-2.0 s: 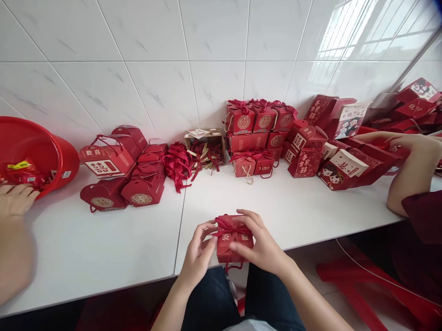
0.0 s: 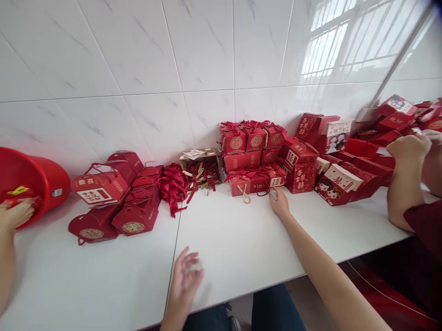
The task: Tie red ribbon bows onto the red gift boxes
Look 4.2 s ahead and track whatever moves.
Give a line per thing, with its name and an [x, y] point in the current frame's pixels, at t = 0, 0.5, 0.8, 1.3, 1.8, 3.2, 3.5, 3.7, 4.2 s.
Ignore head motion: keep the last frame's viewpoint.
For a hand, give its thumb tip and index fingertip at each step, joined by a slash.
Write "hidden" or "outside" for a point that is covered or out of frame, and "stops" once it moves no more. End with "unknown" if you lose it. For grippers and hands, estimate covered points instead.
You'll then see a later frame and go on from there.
red gift box with round gold emblem: [136, 213] [135, 214] [174, 231] [211, 254] [211, 254] [211, 254] [216, 258] [220, 275] [223, 276]
red satin ribbon: hidden hidden hidden [179, 215] [178, 288] hidden hidden [256, 279] [236, 267]
red satin ribbon: hidden hidden hidden [174, 203] [165, 243] [152, 238] stops
left hand: [197, 267]/[186, 248] [149, 222]/[114, 218] [170, 250]/[154, 219] [181, 215]/[178, 210] [177, 304]/[177, 319] [177, 256]/[176, 240] [209, 269]/[208, 241] [210, 285]/[221, 258] [217, 278]/[227, 262]
right hand: [269, 191]/[272, 186] [275, 206]/[276, 199] [275, 206]/[276, 199] [275, 205]/[276, 199] [243, 288]/[236, 285] unknown

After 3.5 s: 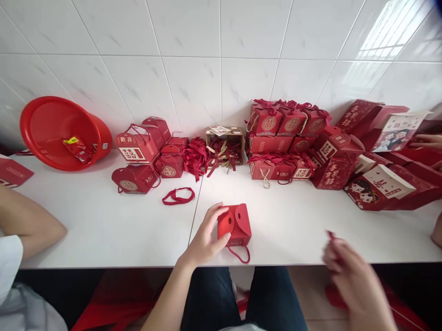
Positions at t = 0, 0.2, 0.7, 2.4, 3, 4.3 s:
red gift box with round gold emblem: [234, 225] [236, 239] [240, 240] [235, 240] [237, 248] [240, 242]
red satin ribbon: hidden [272, 251] [255, 236] [250, 245] [226, 232] [245, 236]
left hand: [227, 233]/[228, 210] [227, 245]/[239, 225] [233, 241]/[245, 230] [217, 226]/[215, 226] [214, 223]/[214, 224] [219, 229]/[208, 244]

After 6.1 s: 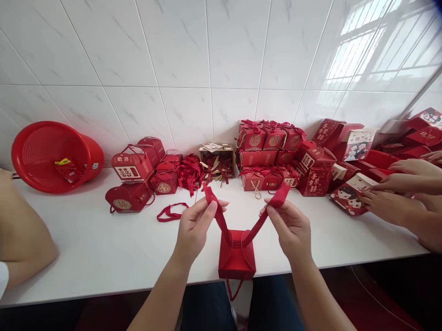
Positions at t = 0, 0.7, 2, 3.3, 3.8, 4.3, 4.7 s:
red satin ribbon: [237, 241] [246, 241] [237, 243] [242, 243] stops
left hand: [215, 204]/[224, 200] [232, 209]/[241, 219] [182, 254]/[181, 259] [234, 242]/[240, 247] [235, 244]/[241, 250] [234, 244]/[241, 238] [234, 248]/[240, 236]
right hand: [269, 211]/[265, 203] [263, 205]/[255, 199] [304, 239]/[302, 246] [256, 239]/[254, 248] [240, 245]/[241, 251] [243, 243]/[244, 249] [244, 245]/[247, 251]

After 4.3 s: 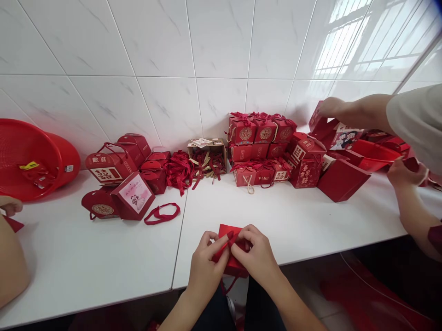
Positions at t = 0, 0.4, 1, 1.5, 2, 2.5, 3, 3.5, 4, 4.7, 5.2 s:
red gift box with round gold emblem: [233, 250] [233, 249] [233, 254] [234, 249] [234, 247] [234, 245] [236, 246] [239, 245] [238, 245] [256, 170] [247, 161]
red satin ribbon: [231, 240] [233, 241] [238, 251] [234, 245] [232, 241] [233, 240] [235, 241] [243, 240] [241, 239] [257, 164] [246, 151]
left hand: [225, 245]/[233, 238] [226, 249]/[232, 236] [230, 254]/[241, 251] [216, 244]/[221, 248] [214, 231]/[214, 231] [217, 236]/[212, 233] [218, 238]/[215, 238] [237, 239]/[238, 239] [235, 240]/[237, 245] unknown
right hand: [235, 243]/[236, 249] [237, 245]/[240, 252] [245, 257]/[244, 259] [251, 245]/[251, 251] [254, 241]/[255, 245] [260, 237]/[261, 245] [259, 237]/[260, 240] [251, 226]/[253, 233] [253, 218]/[252, 226] [249, 179]/[267, 164] [239, 177]/[265, 166]

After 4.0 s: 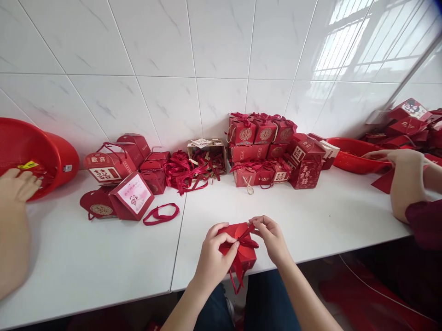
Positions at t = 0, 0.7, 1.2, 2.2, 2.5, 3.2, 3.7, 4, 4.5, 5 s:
red gift box with round gold emblem: [238, 246] [256, 170] [245, 161] stops
red satin ribbon: [241, 240] [257, 164] [244, 151] stops
red gift box with pink picture panel: [133, 196] [133, 196] [133, 196] [175, 201] [190, 201] [188, 202] [192, 200] stops
short dark red handle strap: hidden hidden hidden hidden hidden [216, 176] [225, 211] [224, 253] [222, 281] [222, 303]
right hand: [254, 219]/[252, 227] [249, 180]/[267, 165] [239, 177]/[265, 167] [244, 206]/[243, 197] [225, 195]/[224, 195] [217, 173]/[221, 173] [221, 197]/[223, 201] [229, 247]/[225, 250] [232, 284]/[220, 281] [232, 311]/[221, 301]

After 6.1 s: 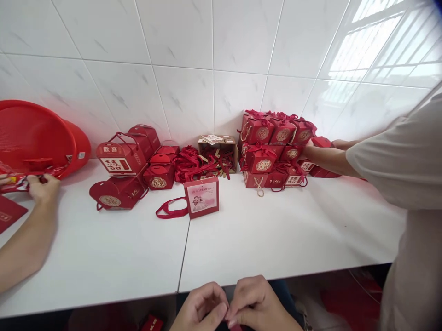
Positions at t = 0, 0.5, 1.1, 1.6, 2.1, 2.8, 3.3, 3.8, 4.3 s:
red gift box with pink picture panel: [202, 198] [202, 198] [202, 198] [227, 227] [240, 254] [243, 252] [252, 252] [250, 277] [255, 275]
short dark red handle strap: [231, 324] [227, 327] [233, 311] [247, 269] [239, 255] [245, 248] [221, 261] [221, 271] [237, 288]
right hand: outside/[221, 322] outside [240, 325]/[242, 321] [256, 269]/[257, 274] [244, 248]/[242, 249] [247, 245]/[256, 245] [260, 250]/[268, 251] [258, 312]/[265, 292] [267, 268]/[263, 247]

